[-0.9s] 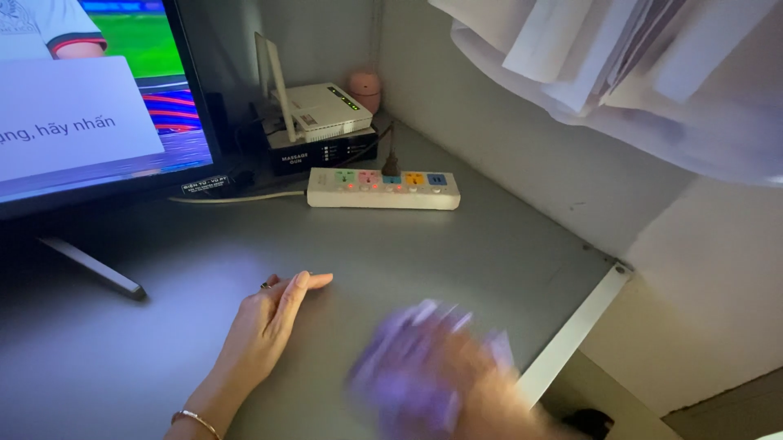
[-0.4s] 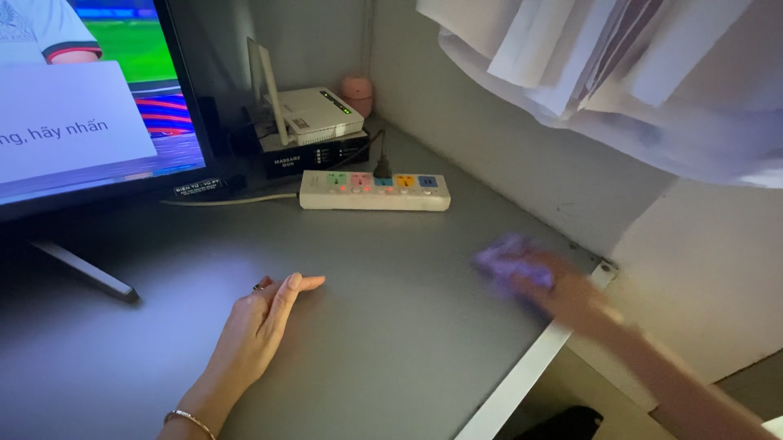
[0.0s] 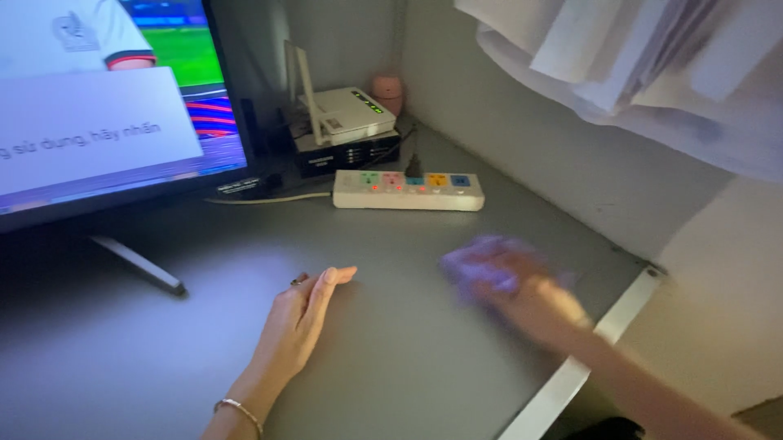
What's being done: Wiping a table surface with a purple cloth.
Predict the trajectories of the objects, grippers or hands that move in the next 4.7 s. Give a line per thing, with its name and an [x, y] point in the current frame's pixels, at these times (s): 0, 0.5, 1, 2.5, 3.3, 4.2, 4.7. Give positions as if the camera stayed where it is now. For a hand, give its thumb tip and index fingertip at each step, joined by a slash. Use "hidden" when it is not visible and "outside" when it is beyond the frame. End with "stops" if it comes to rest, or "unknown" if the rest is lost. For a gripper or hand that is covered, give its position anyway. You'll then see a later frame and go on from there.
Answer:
purple cloth: [492, 269] [352, 358] [345, 367] outside outside [2, 338] outside
left hand: [328, 272]/[348, 272] [341, 299]/[353, 282] [358, 353]/[350, 289] outside/[136, 395] outside [31, 329]/[24, 302] outside
right hand: [480, 288]/[482, 264] [316, 397]/[315, 337] [337, 397]/[328, 311] [187, 273]/[148, 288] [131, 291]/[131, 303] [130, 296]/[137, 285] [112, 315]/[130, 286]

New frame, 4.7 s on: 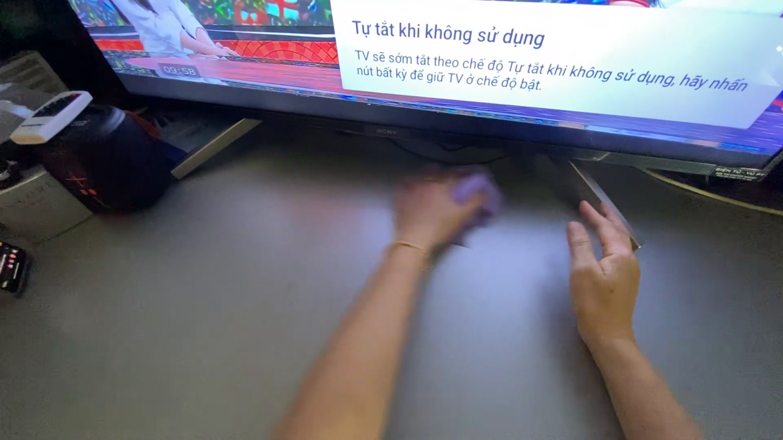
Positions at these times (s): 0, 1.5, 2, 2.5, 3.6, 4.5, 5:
purple cloth: [465, 200] [525, 227] [355, 180] [244, 182] [478, 248] [460, 314] [456, 367]
left hand: [486, 200]/[469, 180] [581, 236]/[568, 206] [378, 174]/[377, 160] [268, 173]/[265, 161] [515, 264]/[505, 228] [515, 350]/[503, 295] [515, 419]/[503, 350]
right hand: [578, 227]/[584, 209] [625, 217]/[571, 222] [622, 218]/[573, 231] [614, 217]/[564, 230] [572, 217]/[546, 228] [514, 299]/[505, 276] [512, 349]/[506, 315]

